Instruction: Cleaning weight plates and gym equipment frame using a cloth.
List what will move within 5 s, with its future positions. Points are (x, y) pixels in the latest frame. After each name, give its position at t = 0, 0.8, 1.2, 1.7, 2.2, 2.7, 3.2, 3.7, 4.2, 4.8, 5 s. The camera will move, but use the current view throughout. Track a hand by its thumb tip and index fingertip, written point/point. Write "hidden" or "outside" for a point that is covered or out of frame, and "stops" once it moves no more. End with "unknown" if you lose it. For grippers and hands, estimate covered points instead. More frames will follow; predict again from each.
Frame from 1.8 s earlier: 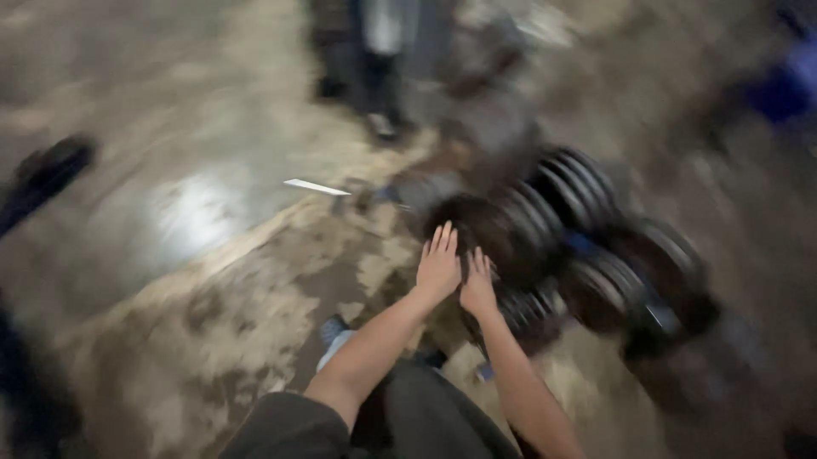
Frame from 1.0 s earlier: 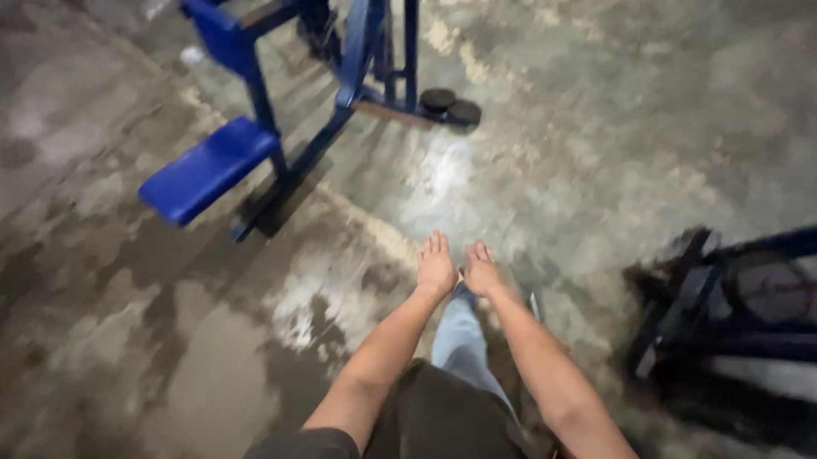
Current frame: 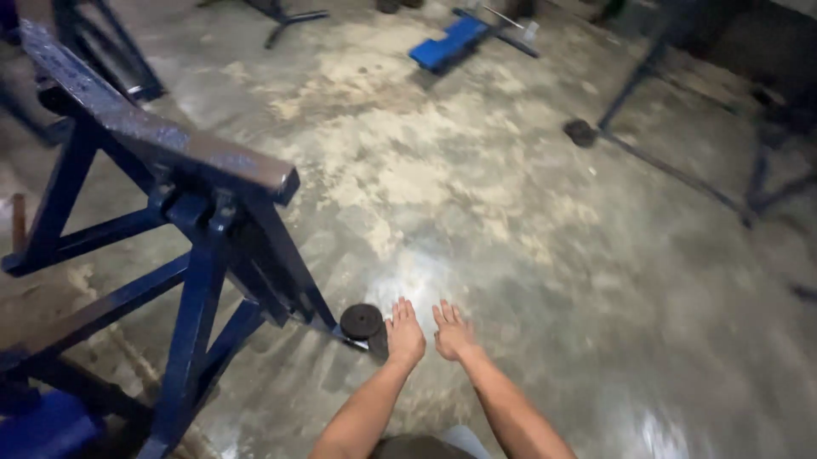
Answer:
olive green cloth: hidden (247, 203) (247, 203) (247, 203) (247, 203) (247, 203) (247, 203) (247, 203) (246, 207) (233, 219) (233, 211)
left hand: (419, 331)/(406, 300) (373, 132)/(348, 125) (325, 82)/(303, 82) (296, 56)/(276, 61) (258, 66)/(246, 76) (240, 139)/(232, 151) (260, 192)/(251, 200) (261, 196)/(252, 205) (267, 202)/(257, 213) (253, 212)/(245, 220) (258, 209)/(251, 219)
right hand: (438, 335)/(436, 305) (382, 116)/(361, 104) (339, 67)/(317, 61) (297, 38)/(275, 42) (269, 54)/(252, 66) (253, 132)/(232, 143) (272, 195)/(257, 202) (256, 202)/(249, 211) (257, 198)/(247, 207) (246, 216)/(236, 219) (249, 205)/(242, 213)

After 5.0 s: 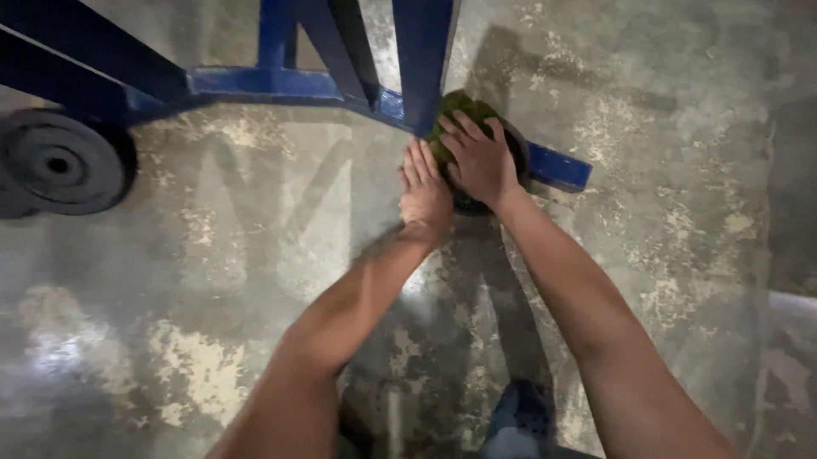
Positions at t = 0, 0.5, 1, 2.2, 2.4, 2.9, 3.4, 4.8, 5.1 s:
olive green cloth: (460, 117) (461, 121) (489, 117) (567, 153) (549, 153) (508, 153) (489, 189) (526, 129) (562, 119)
left hand: (438, 181)/(423, 145) (468, 168)/(478, 125) (496, 163)/(518, 129) (551, 199)/(567, 162) (547, 169)/(564, 133) (468, 174)/(470, 150) (479, 242)/(474, 214) (538, 190)/(551, 161) (544, 153)/(562, 123)
right hand: (451, 166)/(447, 138) (465, 175)/(456, 150) (504, 163)/(503, 141) (536, 212)/(560, 170) (535, 171)/(544, 140) (467, 191)/(459, 164) (493, 237)/(490, 231) (547, 203)/(534, 179) (537, 152)/(544, 117)

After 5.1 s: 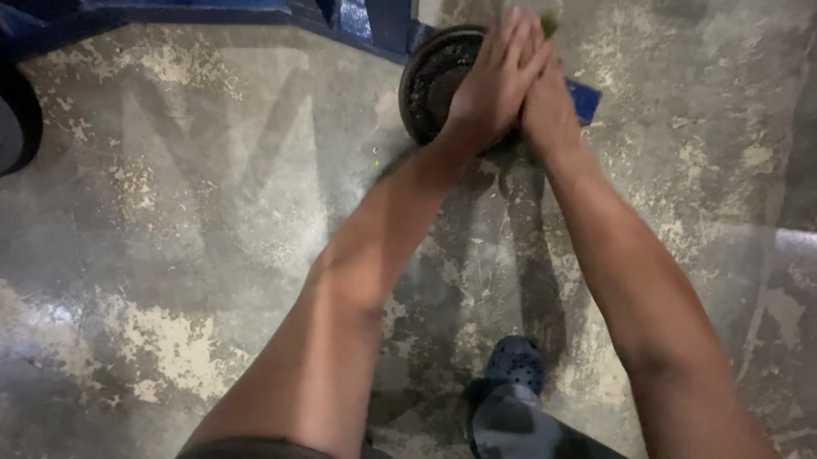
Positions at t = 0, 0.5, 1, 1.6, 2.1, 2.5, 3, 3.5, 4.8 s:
olive green cloth: (546, 27) (530, 62) (472, 117) (477, 127) (447, 117) (454, 134) (468, 117) (479, 181) (551, 142)
small black weight plate: (458, 89) (458, 89) (458, 89) (458, 89) (458, 89) (458, 89) (463, 97) (453, 165) (486, 154)
left hand: (525, 76)/(547, 35) (502, 76)/(520, 37) (440, 176)/(447, 140) (441, 183)/(456, 156) (413, 127)/(419, 83) (425, 161)/(428, 123) (417, 92)/(407, 91) (450, 124)/(417, 125) (479, 104)/(450, 107)
right hand: (516, 73)/(525, 25) (503, 66)/(505, 34) (460, 175)/(453, 156) (463, 177)/(450, 162) (411, 145)/(404, 112) (473, 180)/(460, 171) (473, 157)/(451, 118) (505, 188)/(483, 152) (529, 142)/(548, 126)

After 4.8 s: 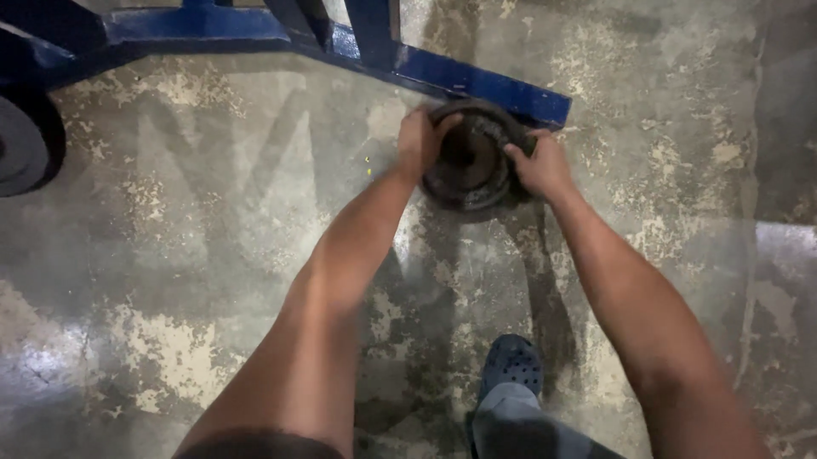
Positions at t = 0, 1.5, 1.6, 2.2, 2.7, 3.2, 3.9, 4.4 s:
olive green cloth: (529, 144) (492, 97) (490, 94) (516, 93) (473, 148) (502, 169) (485, 151) (505, 123)
small black weight plate: (468, 156) (458, 147) (458, 147) (475, 138) stops
left hand: (461, 113)/(436, 118) (442, 149)/(432, 107) (447, 135)/(439, 96) (487, 142)/(490, 82) (437, 205)/(428, 155) (491, 212)/(498, 173) (516, 182)/(531, 140) (509, 169)/(543, 136)
right hand: (508, 145)/(525, 131) (465, 138)/(449, 90) (479, 129)/(450, 94) (500, 113)/(513, 76) (450, 199)/(439, 182) (516, 223)/(496, 194) (536, 198)/(526, 163) (524, 185)/(522, 153)

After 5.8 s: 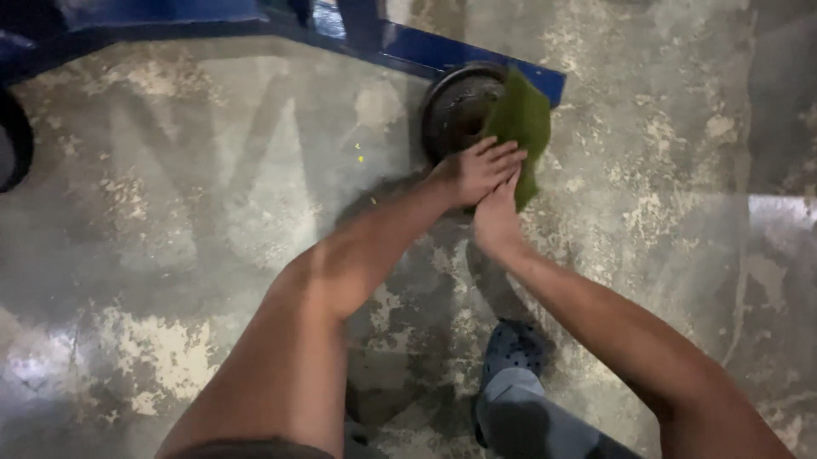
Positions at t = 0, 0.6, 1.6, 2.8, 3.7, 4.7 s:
olive green cloth: (521, 128) (463, 116) (489, 63) (503, 55) (520, 45) (557, 85)
left hand: (497, 183)/(518, 164) (418, 147)/(434, 115) (467, 103)/(471, 54) (502, 140)/(494, 77) (481, 143)/(478, 87) (460, 153)/(460, 101)
right hand: (467, 196)/(483, 160) (424, 164)/(421, 131) (482, 121)/(466, 87) (517, 119)/(502, 75) (511, 113)/(520, 56) (492, 155)/(532, 120)

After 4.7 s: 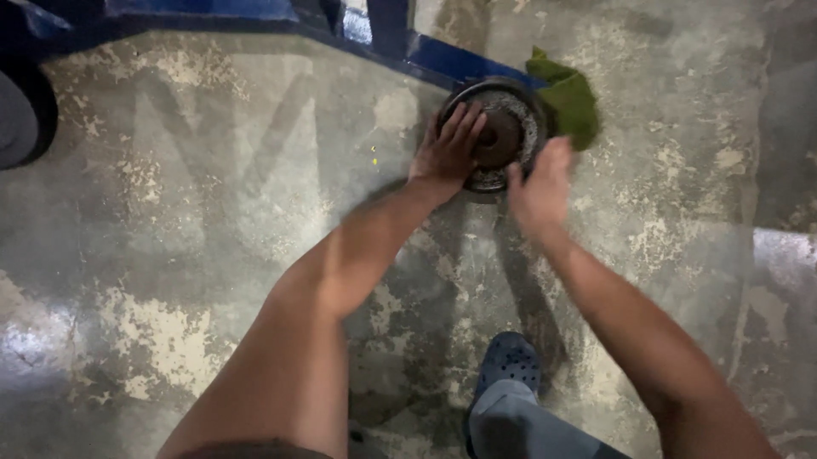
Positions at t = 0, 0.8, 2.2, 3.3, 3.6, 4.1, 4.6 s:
small black weight plate: (492, 135) (493, 135) (294, 224) hidden hidden hidden hidden
left hand: (477, 164)/(482, 113) (479, 157)/(484, 108) (254, 205)/(265, 195) unknown
right hand: (510, 168)/(552, 137) (511, 155)/(559, 132) (266, 217)/(283, 187) unknown

